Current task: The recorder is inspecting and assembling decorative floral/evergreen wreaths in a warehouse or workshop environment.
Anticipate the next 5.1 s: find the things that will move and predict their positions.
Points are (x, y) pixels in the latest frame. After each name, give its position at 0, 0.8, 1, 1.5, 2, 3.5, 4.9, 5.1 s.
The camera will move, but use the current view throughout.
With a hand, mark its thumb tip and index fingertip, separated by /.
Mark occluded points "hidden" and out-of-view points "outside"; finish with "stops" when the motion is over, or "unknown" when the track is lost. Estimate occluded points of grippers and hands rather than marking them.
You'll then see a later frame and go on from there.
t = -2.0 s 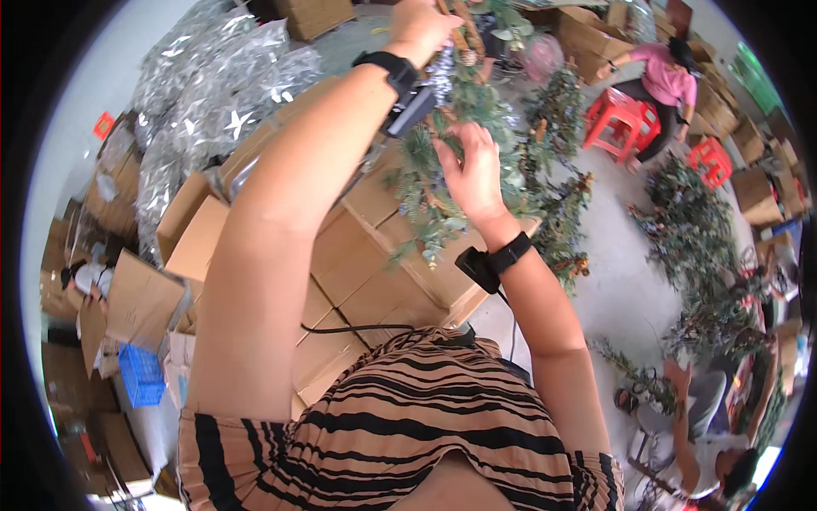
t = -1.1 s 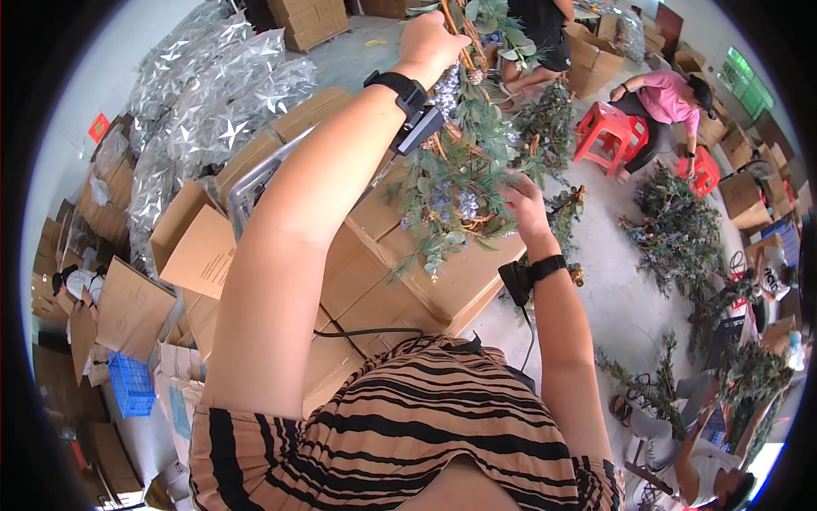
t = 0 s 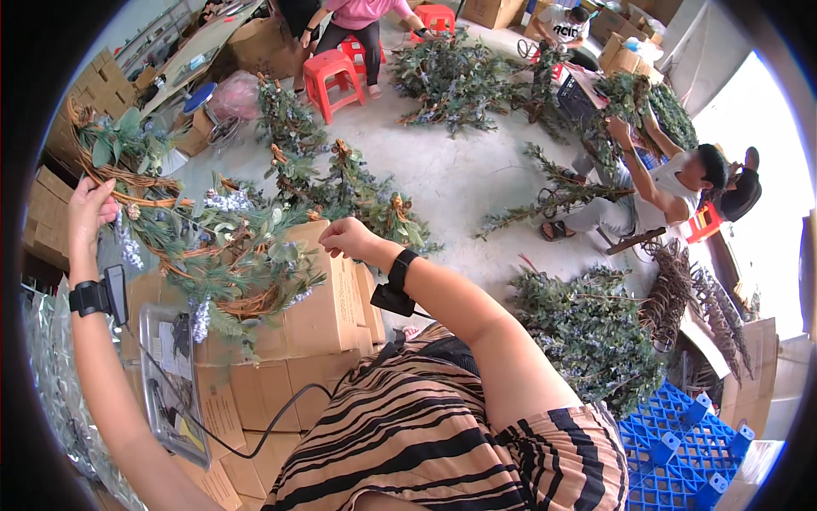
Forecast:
left hand: (110, 180)/(107, 185) (113, 184)/(111, 187) (113, 185)/(110, 188) (110, 190)/(106, 192) (107, 193)/(103, 196) (107, 192)/(104, 195) (126, 163)/(120, 174) (124, 163)/(118, 172)
right hand: (322, 242)/(323, 246) (315, 247)/(317, 250) (310, 249)/(312, 251) (303, 248)/(305, 252) (300, 253)/(302, 257) (300, 256)/(302, 259) (259, 248)/(253, 241) (262, 268)/(258, 264)

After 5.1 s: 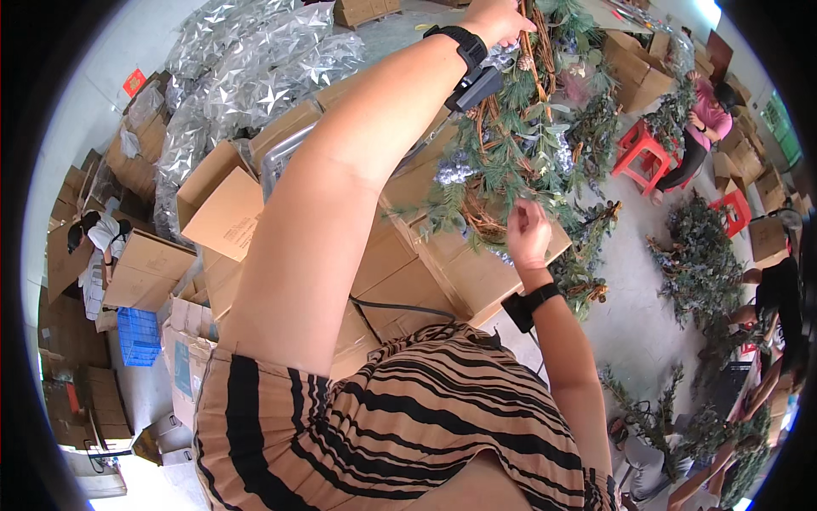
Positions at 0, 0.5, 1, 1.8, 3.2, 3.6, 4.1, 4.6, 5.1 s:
spiral rattan tree with greenery and blue flowers: (517, 130) (528, 123) (525, 133) (527, 130) (512, 115) (512, 115) (506, 113) (548, 158) (522, 148)
left hand: (533, 25)/(519, 22) (534, 18)/(527, 20) (535, 17)/(527, 18) (539, 20)/(531, 20) (512, 15)/(500, 14) (503, 11)/(490, 10) (499, 10)/(485, 2) (575, 47)/(565, 47) (556, 22)/(547, 20)
right hand: (514, 209)/(516, 203) (456, 207)/(454, 191) (499, 237)/(493, 220) (502, 212)/(497, 186) (509, 207)/(515, 173) (487, 199)/(499, 185) (506, 184)/(509, 172) (593, 234)/(594, 234) (435, 255)/(425, 238)

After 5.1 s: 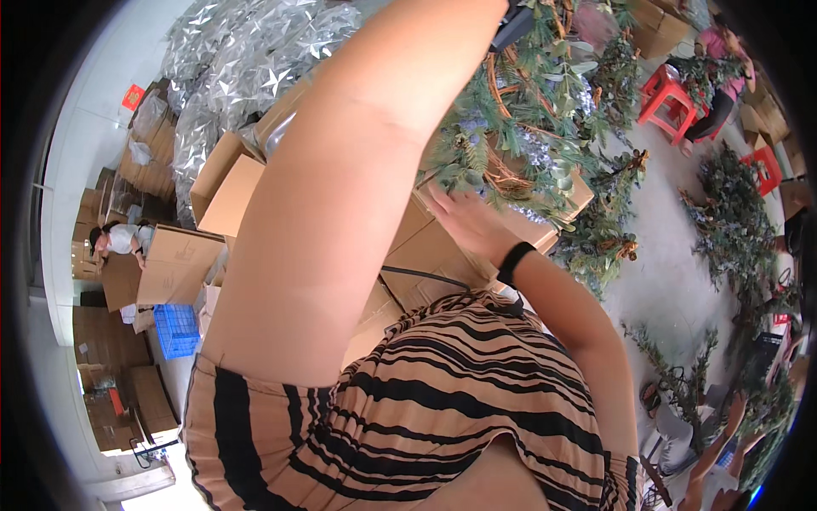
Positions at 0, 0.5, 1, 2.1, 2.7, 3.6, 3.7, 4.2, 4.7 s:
spiral rattan tree with greenery and blue flowers: (526, 96) (547, 93) (548, 100) (541, 95) (551, 104) (530, 102) (512, 97) (528, 99) (525, 93)
right hand: (445, 217)/(433, 200) (507, 204)/(505, 198) (470, 222)/(467, 208) (499, 225)/(496, 218) (562, 197)/(565, 198) (498, 244)/(498, 230) (509, 222)/(505, 200) (523, 226)/(529, 190) (512, 223)/(510, 186)

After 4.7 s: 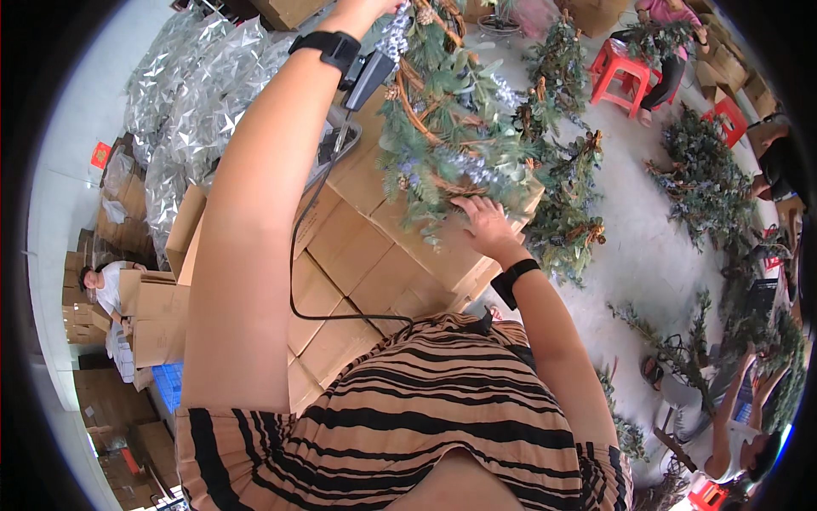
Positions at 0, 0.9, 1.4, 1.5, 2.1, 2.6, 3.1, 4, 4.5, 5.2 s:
spiral rattan tree with greenery and blue flowers: (449, 105) (410, 108) (405, 107) (402, 107) (403, 115) (395, 120) (400, 119) (410, 120) (407, 124) (414, 118)
left hand: outside (311, 4)/(312, 8) (323, 3)/(328, 5) (321, 1)/(327, 4) (305, 11)/(308, 11) (292, 21)/(297, 22) (305, 15)/(312, 18) outside (326, 1)/(332, 4) outside/(338, 5)
right hand: (467, 233)/(458, 197) (472, 190)/(484, 161) (482, 183)/(485, 173) (483, 176)/(485, 167) (490, 175)/(487, 179) (492, 169)/(483, 181) (504, 193)/(495, 169) (463, 194)/(472, 180) (491, 195)/(480, 187) (477, 197)/(480, 181)

